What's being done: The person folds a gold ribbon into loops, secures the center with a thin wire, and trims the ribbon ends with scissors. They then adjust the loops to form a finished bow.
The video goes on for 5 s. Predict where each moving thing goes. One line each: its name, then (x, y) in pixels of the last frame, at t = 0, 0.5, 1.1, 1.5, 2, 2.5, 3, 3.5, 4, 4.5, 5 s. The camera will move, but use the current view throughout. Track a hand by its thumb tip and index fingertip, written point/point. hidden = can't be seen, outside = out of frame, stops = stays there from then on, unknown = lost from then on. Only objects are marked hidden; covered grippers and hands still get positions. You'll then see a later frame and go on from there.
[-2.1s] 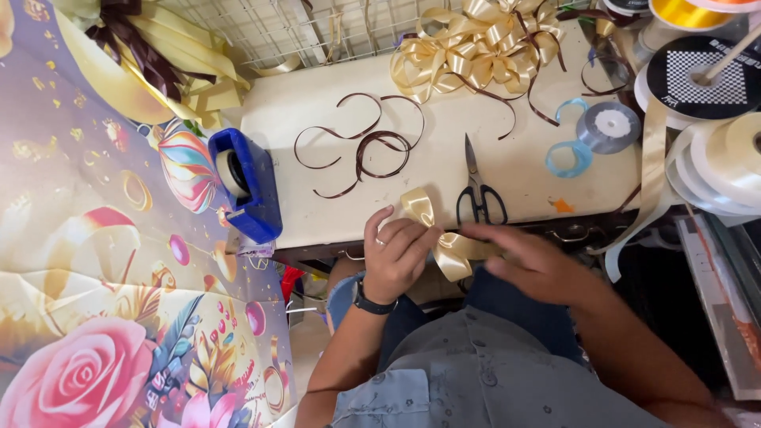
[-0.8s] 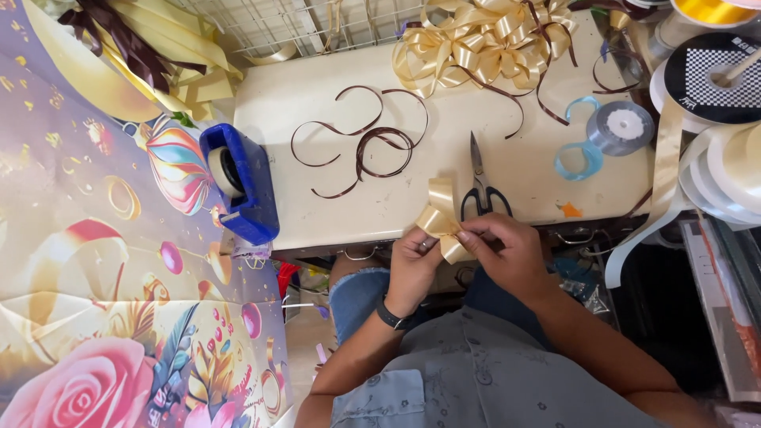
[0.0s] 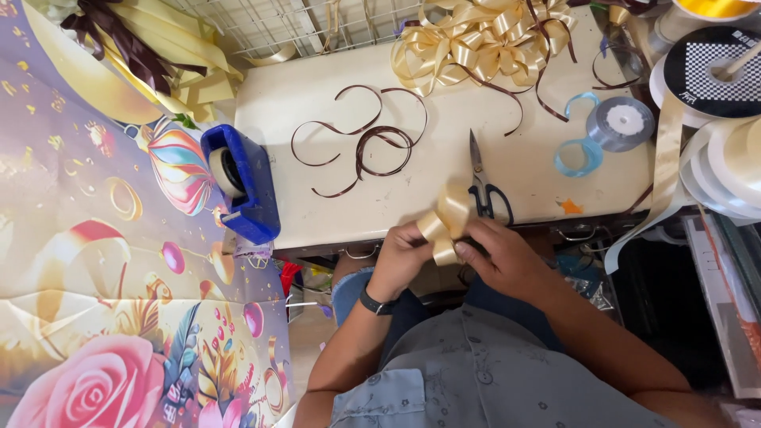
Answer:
gold ribbon bow: (445, 226) (362, 216) (451, 214) (447, 219) (447, 226) (442, 244) (431, 254) (372, 218) (428, 220) (438, 226) (468, 234)
left hand: (451, 242)/(453, 231) (372, 227)/(376, 226) (462, 225)/(458, 210) (463, 227)/(459, 214) (465, 238)/(462, 228) (425, 253)/(435, 249) (430, 247)/(432, 250) (364, 220)/(362, 215) (445, 224)/(441, 216) (444, 249)/(443, 241) (458, 258)/(446, 268)
right hand: (457, 245)/(455, 238) (492, 230)/(486, 227) (469, 222)/(465, 192) (469, 228)/(454, 219) (462, 234)/(464, 231) (701, 223)/(654, 206) (483, 251)/(469, 244) (504, 298)/(506, 306) (446, 235)/(447, 229) (463, 247)/(449, 245) (477, 254)/(477, 248)

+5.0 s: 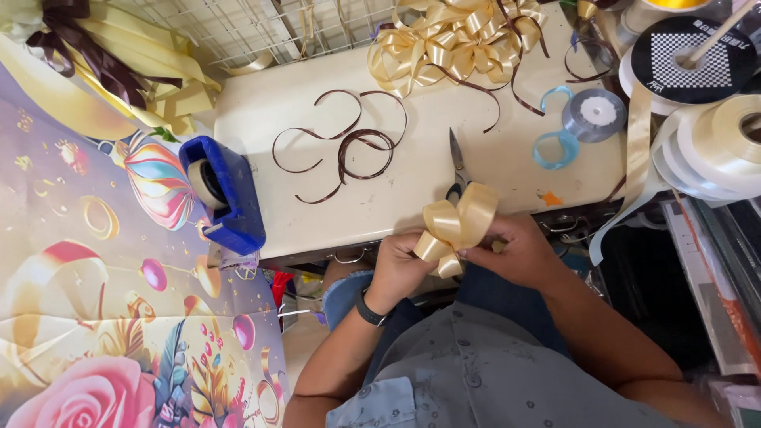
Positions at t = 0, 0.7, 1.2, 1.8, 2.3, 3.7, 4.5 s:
gold ribbon bow: (454, 229) (441, 219) (354, 237) (437, 219) (429, 214) (401, 243) (414, 248)
left hand: (446, 253)/(435, 264) (447, 235)/(446, 226) (357, 249)/(364, 248) (441, 232)/(437, 217) (441, 224)/(436, 205) (404, 254)/(406, 242) (421, 253)/(424, 251)
right hand: (464, 248)/(464, 243) (456, 236)/(446, 233) (500, 219)/(494, 215) (464, 210)/(445, 202) (437, 220)/(441, 196) (552, 167)/(536, 165) (442, 253)/(430, 264)

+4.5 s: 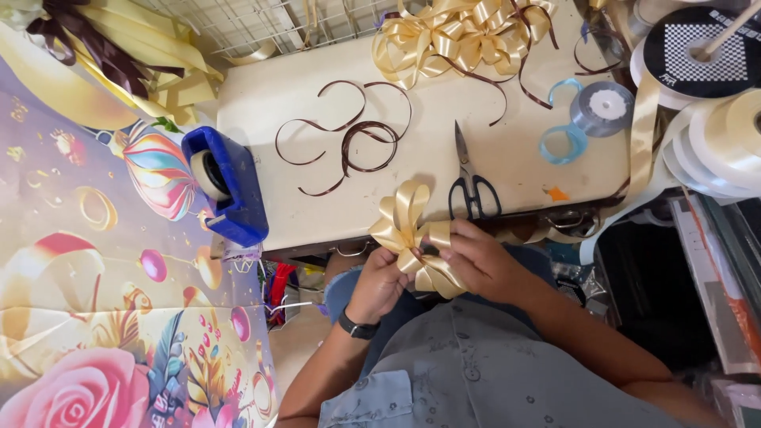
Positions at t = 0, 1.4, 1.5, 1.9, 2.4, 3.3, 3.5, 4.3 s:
gold ribbon bow: (414, 241) (428, 233) (427, 231) (429, 229) (431, 228) (437, 276) (433, 271) (412, 219)
left hand: (421, 246)/(425, 244) (441, 255)/(431, 243) (440, 252)/(429, 241) (438, 251)/(432, 237) (445, 251)/(436, 241) (431, 294)/(434, 266) (425, 285)/(429, 263) (415, 230)/(412, 209)
right hand: (442, 247)/(430, 258) (446, 251)/(441, 251) (446, 248)/(439, 246) (444, 247)/(451, 240) (448, 244)/(445, 240) (446, 269)/(444, 202) (469, 249)/(459, 230) (456, 262)/(460, 283)

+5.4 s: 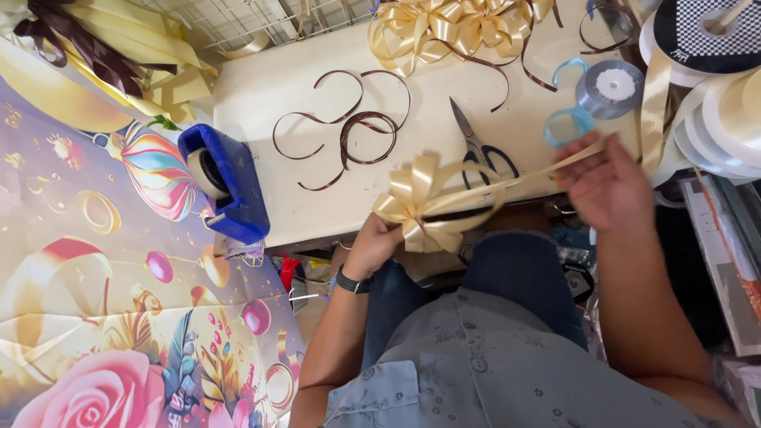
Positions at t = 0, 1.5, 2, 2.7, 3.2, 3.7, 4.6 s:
gold ribbon bow: (422, 208) (437, 214) (413, 215) (377, 198) (367, 196) (373, 204) (417, 220)
black-handled scissors: (474, 144) (474, 144) (474, 144) (466, 162) (455, 253) (446, 255) (444, 244)
left hand: (419, 224)/(423, 202) (445, 236)/(439, 217) (419, 230)/(407, 208) (374, 214)/(377, 209) (371, 212)/(360, 202) (389, 221)/(376, 206) (422, 247)/(422, 229)
right hand: (612, 135)/(589, 141) (451, 231)/(457, 225) (487, 163)/(498, 140) (486, 196)/(495, 178) (480, 283)/(486, 256) (451, 275)/(450, 267) (445, 280)/(460, 252)

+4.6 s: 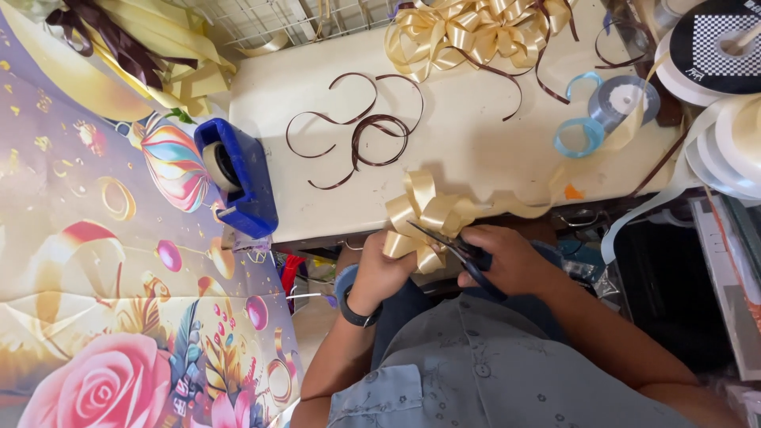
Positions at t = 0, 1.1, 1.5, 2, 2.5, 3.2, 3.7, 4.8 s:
gold ribbon bow: (424, 222) (419, 216) (436, 224) (434, 225) (440, 232) (434, 236) (410, 237) (415, 218)
black-handled scissors: (453, 245) (458, 246) (459, 243) (459, 234) (494, 171) (496, 138) stops
thin brown ribbon tie: (354, 151) (354, 151) (354, 151) (354, 151) (354, 151) (354, 151) (354, 151) (456, 188)
left hand: (428, 248)/(429, 231) (435, 234)/(424, 209) (445, 251)/(444, 238) (444, 248)/(443, 237) (447, 248)/(448, 238) (440, 252)/(432, 228) (413, 252)/(406, 229) (421, 231)/(413, 208)
right hand: (450, 283)/(465, 256) (457, 285)/(469, 264) (455, 283)/(448, 227) (452, 271)/(446, 216) (489, 201)/(487, 194) (474, 190)/(477, 165) (389, 154)/(381, 139) (471, 209)/(474, 202)

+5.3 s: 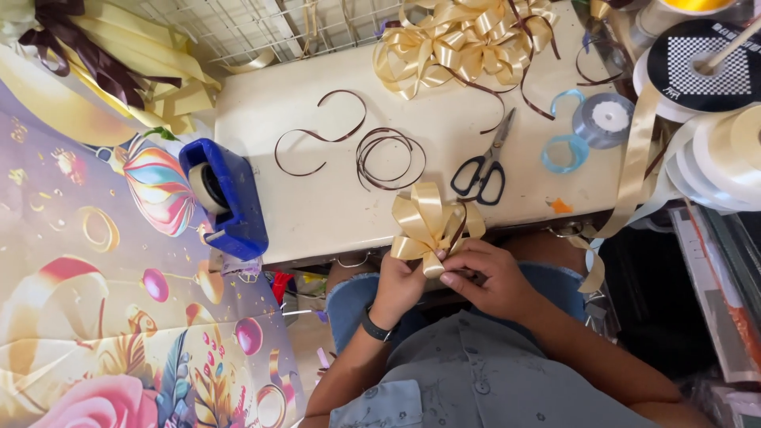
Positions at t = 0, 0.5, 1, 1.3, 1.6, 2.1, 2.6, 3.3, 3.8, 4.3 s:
gold ribbon bow: (434, 231) (441, 250) (433, 247) (433, 242) (433, 241) (445, 236) (373, 216) (414, 227) (481, 270) (503, 289)
thin brown ribbon tie: (455, 238) (476, 242) (448, 282) (453, 262) (450, 276) (474, 265) (419, 271) (455, 258) (516, 246) hidden
left hand: (441, 253)/(435, 234) (451, 277)/(445, 261) (439, 273)/(438, 263) (441, 272)/(435, 259) (442, 265)/(436, 257) (461, 270)/(450, 254) (388, 229)/(363, 214) (427, 250)/(407, 226) (483, 291)/(476, 281) (491, 293)/(497, 287)
right hand: (443, 275)/(439, 273) (462, 285)/(466, 293) (443, 301)/(441, 300) (438, 293)/(449, 297) (440, 291)/(463, 298) (453, 285)/(459, 283) (442, 313)/(435, 249) (461, 291)/(459, 258) (518, 241)/(515, 237) (492, 247)/(485, 226)

